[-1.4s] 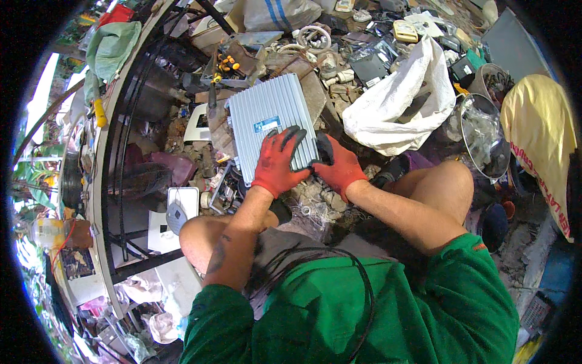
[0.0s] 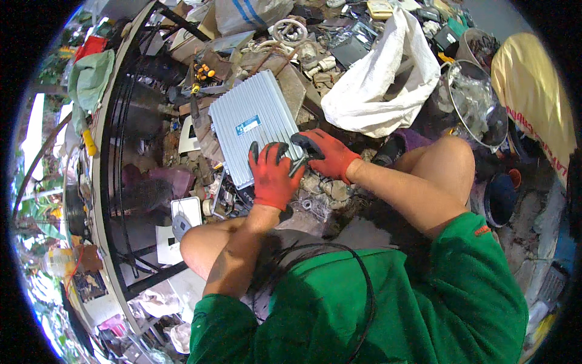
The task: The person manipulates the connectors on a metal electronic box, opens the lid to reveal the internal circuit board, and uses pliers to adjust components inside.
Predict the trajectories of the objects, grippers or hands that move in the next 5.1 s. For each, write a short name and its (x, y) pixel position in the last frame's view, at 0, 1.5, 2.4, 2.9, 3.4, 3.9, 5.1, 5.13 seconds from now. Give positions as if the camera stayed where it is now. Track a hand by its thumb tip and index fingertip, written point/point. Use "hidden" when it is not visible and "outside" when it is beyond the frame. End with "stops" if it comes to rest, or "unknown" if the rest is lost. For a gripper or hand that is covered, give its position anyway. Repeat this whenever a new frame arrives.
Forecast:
metal hex key: (300, 161) (307, 141) (300, 149) (304, 158) (299, 159) (297, 157) (315, 145) (315, 144)
left hand: (304, 172)/(291, 161) (303, 157)/(290, 127) (297, 163)/(290, 128) (295, 162)/(292, 130) (298, 166)/(287, 147) (295, 165)/(287, 145) (311, 161)/(303, 142) (310, 161)/(302, 139)
right hand: (311, 164)/(297, 137) (313, 141)/(314, 130) (313, 161)/(302, 138) (311, 157)/(305, 140) (310, 162)/(304, 139) (310, 164)/(303, 142) (326, 147)/(326, 126) (325, 144)/(325, 124)

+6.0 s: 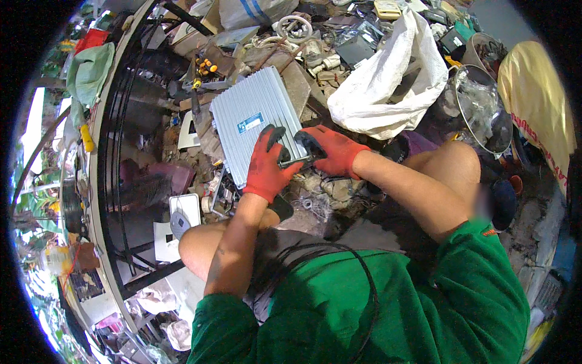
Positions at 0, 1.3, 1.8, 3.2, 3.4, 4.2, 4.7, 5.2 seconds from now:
metal hex key: (297, 160) (301, 142) (307, 152) (323, 144) (331, 161) hidden hidden hidden
left hand: (298, 166)/(285, 151) (300, 163)/(295, 131) (306, 167)/(296, 157) (303, 167)/(304, 143) (295, 167)/(295, 141) (293, 174)/(280, 132) stops
right hand: (314, 163)/(300, 133) (307, 140)/(303, 127) (318, 160)/(311, 138) (334, 148)/(326, 138) (339, 165)/(324, 152) (312, 186)/(317, 181) (312, 189)/(315, 185) (309, 192)/(314, 186)

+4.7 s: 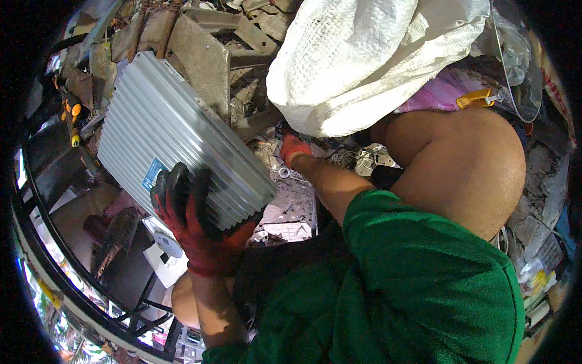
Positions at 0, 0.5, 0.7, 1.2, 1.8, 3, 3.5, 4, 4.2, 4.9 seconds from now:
left hand: (257, 212)/(198, 169) (256, 212)/(198, 170) (257, 211)/(199, 171) (251, 208)/(203, 171) (225, 207)/(177, 176) (219, 217)/(161, 183) (268, 173)/(257, 165) (276, 146)/(264, 145) (273, 154)/(261, 151) (275, 151)/(262, 153)
right hand: (283, 151)/(285, 143) (281, 156)/(284, 145) (276, 142)/(281, 139) (280, 166)/(284, 157) (284, 141)/(283, 135) (276, 142)/(278, 136) (285, 150)/(287, 140) (288, 157)/(288, 145) (277, 159)/(277, 147) (283, 166)/(284, 154)

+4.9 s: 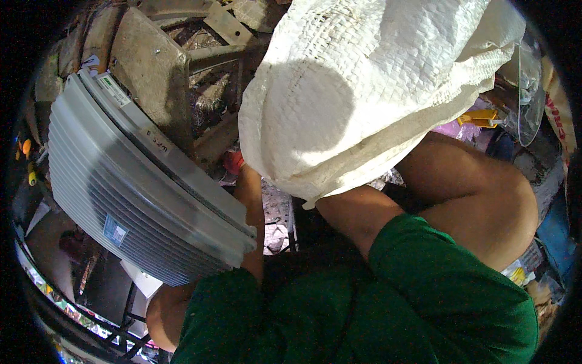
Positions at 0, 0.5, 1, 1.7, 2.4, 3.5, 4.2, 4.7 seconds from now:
gray ribbed metal electronics box with hinged lid: (144, 184) (144, 184) (144, 184) (144, 184) (130, 184) (131, 155) (109, 207) (111, 189)
left hand: (248, 147)/(234, 149) (262, 156)/(249, 151) (244, 300)/(220, 263) unknown
right hand: (258, 166)/(258, 152) (277, 163)/(274, 151) (305, 159)/(296, 150) (295, 221)/(262, 195) (231, 155)/(220, 154) (230, 128)/(224, 119) (209, 156)/(199, 160) (214, 155)/(212, 134)

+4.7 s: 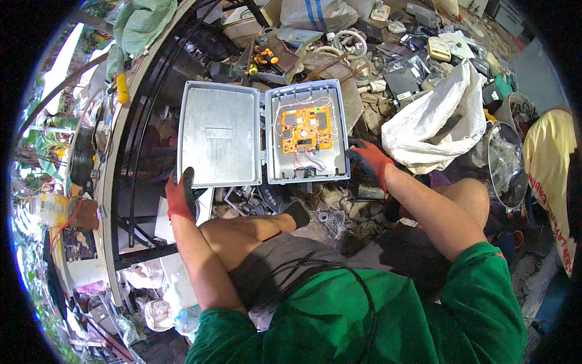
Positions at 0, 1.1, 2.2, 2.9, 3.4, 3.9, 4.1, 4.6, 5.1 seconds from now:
gray ribbed metal electronics box with hinged lid: (268, 133) (268, 134) (269, 113) (276, 115) (267, 120) (273, 116) (273, 115) stops
left hand: (188, 172)/(182, 164) (185, 151)/(178, 155) (199, 164)/(196, 157) (214, 155)/(184, 137) (223, 131)/(209, 106) (229, 112)/(224, 102) (230, 105)/(226, 102) stops
right hand: (345, 149)/(340, 149) (334, 153)/(337, 145) (347, 113)/(351, 87) (351, 114)/(353, 92) (374, 111)/(372, 101) (309, 148)/(304, 144) (287, 137)/(283, 137) (261, 123)/(263, 113) (263, 114)/(264, 109)

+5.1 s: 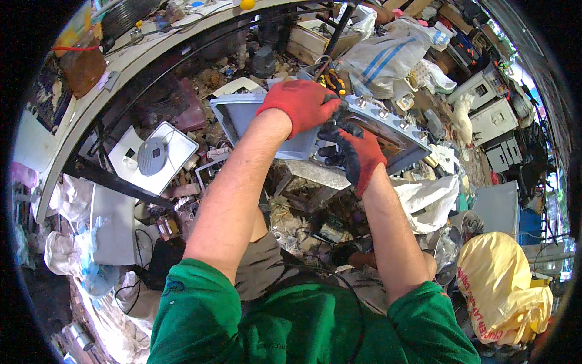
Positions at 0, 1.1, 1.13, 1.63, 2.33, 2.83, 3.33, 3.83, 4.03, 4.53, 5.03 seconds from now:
metal hex key: hidden hidden hidden hidden hidden hidden (306, 123) (312, 126) (317, 128) (317, 130) (310, 86)
left hand: (336, 106)/(324, 98) (312, 113)/(310, 93) (312, 113)/(309, 93) (310, 112)/(303, 95) (314, 109)/(303, 91) (312, 107)/(304, 91) (310, 107)/(303, 91) (307, 107)/(299, 90) (306, 108)/(298, 87) (306, 106)/(300, 88) (310, 115)/(300, 96)
right hand: (334, 129)/(331, 125) (310, 125)/(304, 120) (310, 125)/(303, 121) (313, 121)/(301, 117) (307, 118)/(296, 114) (313, 117)/(301, 113) (305, 123)/(298, 115) (300, 128)/(294, 121) (309, 126)/(298, 121) (314, 124)/(301, 124) (307, 138)/(299, 130)

